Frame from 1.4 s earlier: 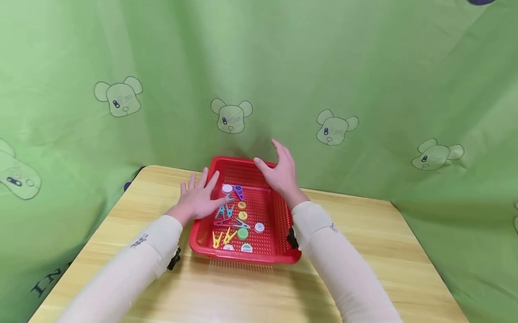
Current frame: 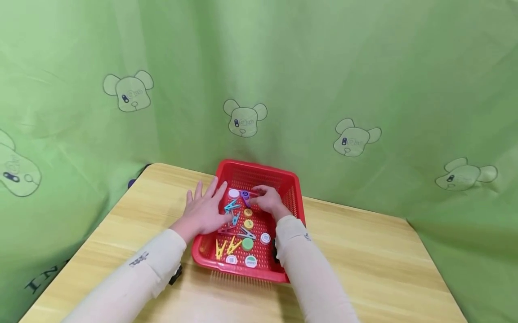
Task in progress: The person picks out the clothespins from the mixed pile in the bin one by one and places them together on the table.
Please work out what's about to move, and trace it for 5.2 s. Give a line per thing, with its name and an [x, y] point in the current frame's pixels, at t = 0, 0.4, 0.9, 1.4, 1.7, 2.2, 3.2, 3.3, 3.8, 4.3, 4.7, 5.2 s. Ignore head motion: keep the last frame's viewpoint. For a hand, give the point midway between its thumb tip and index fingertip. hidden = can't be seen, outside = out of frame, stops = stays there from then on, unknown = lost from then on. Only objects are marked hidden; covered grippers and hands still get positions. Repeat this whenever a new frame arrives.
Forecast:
purple clothespin: [247, 201] [247, 201] [247, 201] [247, 202] [247, 202] [248, 203] [251, 189] [254, 187] [270, 182] [288, 179] [304, 184] [317, 195]
right hand: [263, 194] [263, 198] [263, 201] [260, 201] [261, 202] [261, 203] [265, 189] [267, 188] [283, 184] [300, 183] [316, 187] [328, 198]

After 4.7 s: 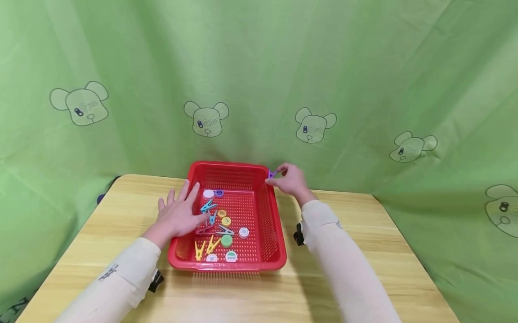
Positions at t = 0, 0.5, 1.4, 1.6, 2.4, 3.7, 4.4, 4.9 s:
purple clothespin: [271, 175] [286, 184] [289, 200] [291, 201] [300, 202] [298, 205] stops
right hand: [284, 177] [297, 186] [301, 203] [303, 203] [311, 205] stops

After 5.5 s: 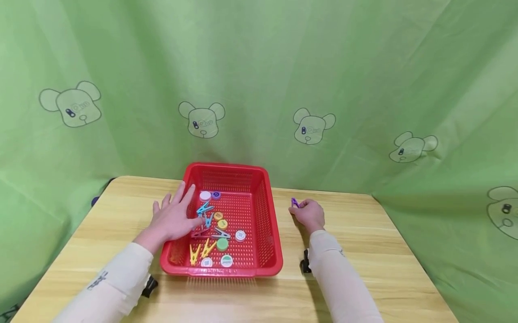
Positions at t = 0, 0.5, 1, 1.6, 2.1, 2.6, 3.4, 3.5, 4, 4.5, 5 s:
right hand: [307, 208] [308, 206] [312, 188] [293, 168] [269, 159] [251, 168] [233, 179] [232, 181] [227, 193] [223, 200] [222, 203]

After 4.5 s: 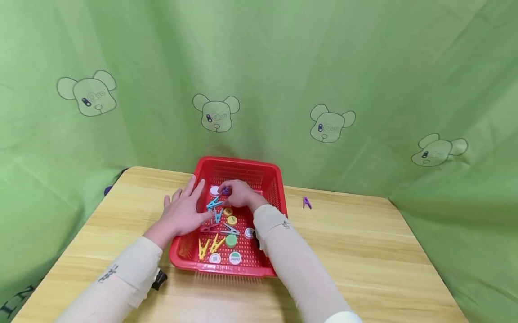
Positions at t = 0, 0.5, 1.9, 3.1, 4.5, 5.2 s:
turquoise clothespin: [215, 203] [215, 203] [215, 200] [223, 183] [239, 159] [263, 154]
right hand: [234, 197] [232, 200] [235, 199] [244, 185] [260, 162] [282, 159]

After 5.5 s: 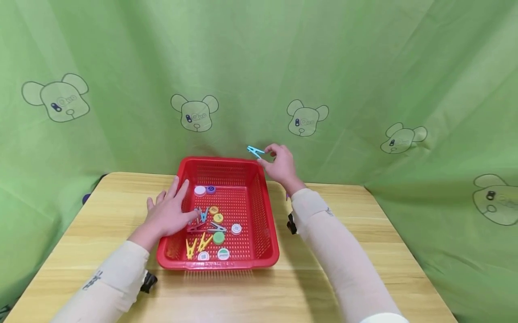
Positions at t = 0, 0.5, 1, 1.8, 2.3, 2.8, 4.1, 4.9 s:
turquoise clothespin: [256, 152] [272, 153] [287, 159] [302, 176] [302, 183] [301, 189] [301, 193] [299, 193]
right hand: [274, 157] [288, 160] [302, 167] [315, 182] [315, 189] [314, 195] [313, 200] [318, 185]

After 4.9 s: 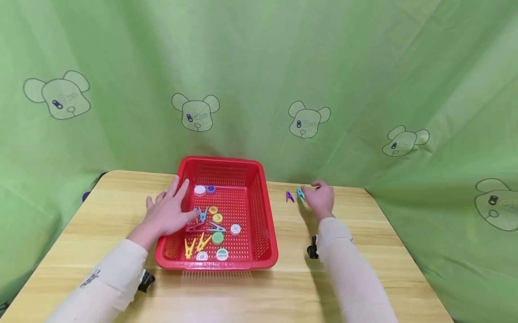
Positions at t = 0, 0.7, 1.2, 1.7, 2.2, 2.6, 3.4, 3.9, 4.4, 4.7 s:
right hand: [318, 186] [302, 161] [276, 147] [251, 152] [231, 163] [217, 179] [210, 199] [209, 209] stops

